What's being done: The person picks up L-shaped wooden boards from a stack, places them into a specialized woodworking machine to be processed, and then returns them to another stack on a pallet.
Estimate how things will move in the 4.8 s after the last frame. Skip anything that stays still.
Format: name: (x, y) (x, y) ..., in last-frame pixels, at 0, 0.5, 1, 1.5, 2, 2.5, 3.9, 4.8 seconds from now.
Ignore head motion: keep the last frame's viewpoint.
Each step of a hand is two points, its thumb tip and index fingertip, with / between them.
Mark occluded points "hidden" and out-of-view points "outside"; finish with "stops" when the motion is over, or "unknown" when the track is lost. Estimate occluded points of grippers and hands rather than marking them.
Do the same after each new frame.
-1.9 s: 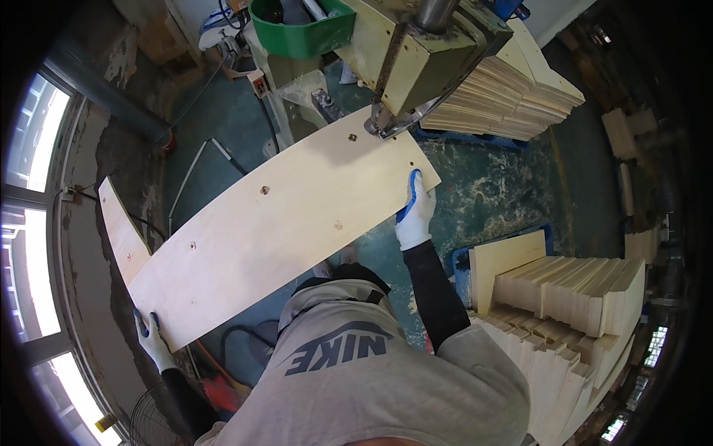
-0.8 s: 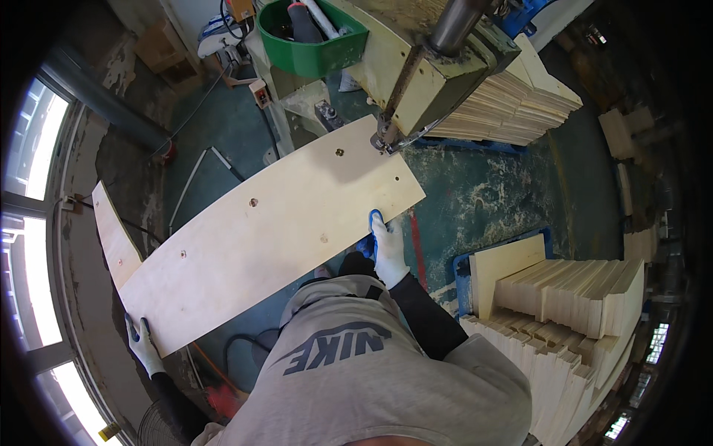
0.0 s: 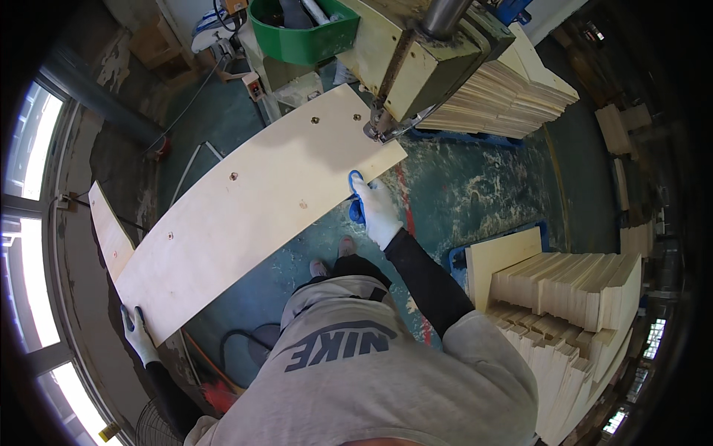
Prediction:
L-shaped plywood board with metal inserts: (247, 212) (244, 209) (243, 219) (274, 291) (415, 273) (543, 175) (510, 41) (498, 41)
left hand: (135, 311)/(123, 306) (126, 304)/(114, 299) (126, 321)/(115, 316) (147, 393)/(147, 389) (238, 396)/(240, 394) (451, 227)/(444, 233) (495, 44)/(490, 44) (489, 48)/(474, 38)
right hand: (354, 180)/(351, 185) (352, 184)/(348, 193) (357, 191)/(353, 192) (402, 266)/(385, 257) (498, 244)/(490, 239) (524, 203)/(526, 199) (522, 71)/(518, 68) (523, 59)/(528, 55)

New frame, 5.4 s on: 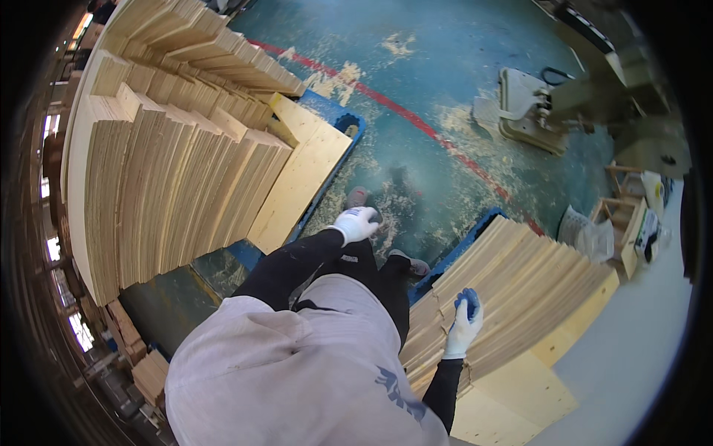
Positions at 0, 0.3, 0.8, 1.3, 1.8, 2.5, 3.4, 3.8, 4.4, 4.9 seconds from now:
L-shaped plywood board with drilled holes: (301, 176) (301, 176) (320, 167) (337, 169) (474, 136) (551, 170) (547, 59) (542, 32) (551, 38) (552, 40)
left hand: (376, 226)/(373, 216) (318, 176)/(314, 174) (316, 158)/(307, 150) (328, 174)/(324, 159) (379, 121)/(393, 99) (430, 20)/(429, 22) outside outside outside outside
right hand: (465, 300)/(470, 291) (391, 229)/(393, 224) (359, 169)/(368, 170) (364, 152)/(372, 147) (559, 199)/(551, 193) (584, 184)/(587, 209) (548, 84)/(550, 106) (529, 42)/(536, 60) (538, 48)/(545, 66) (535, 50)/(542, 70)

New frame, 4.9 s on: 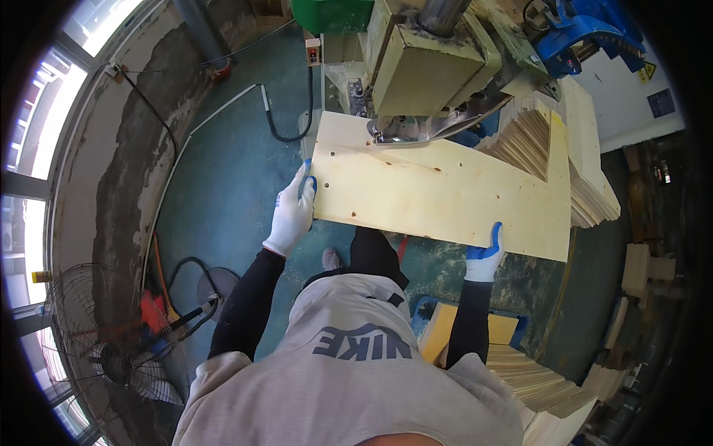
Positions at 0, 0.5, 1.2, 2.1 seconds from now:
L-shaped plywood board with drilled holes: (448, 194) (449, 196) (452, 188) (470, 190)
left hand: (310, 184)/(306, 166) (307, 186)/(301, 168) (306, 193)/(297, 178) (344, 170)/(340, 155)
right hand: (501, 227)/(493, 213) (502, 226)/(494, 212) (506, 210)/(497, 198) (518, 228)/(511, 215)

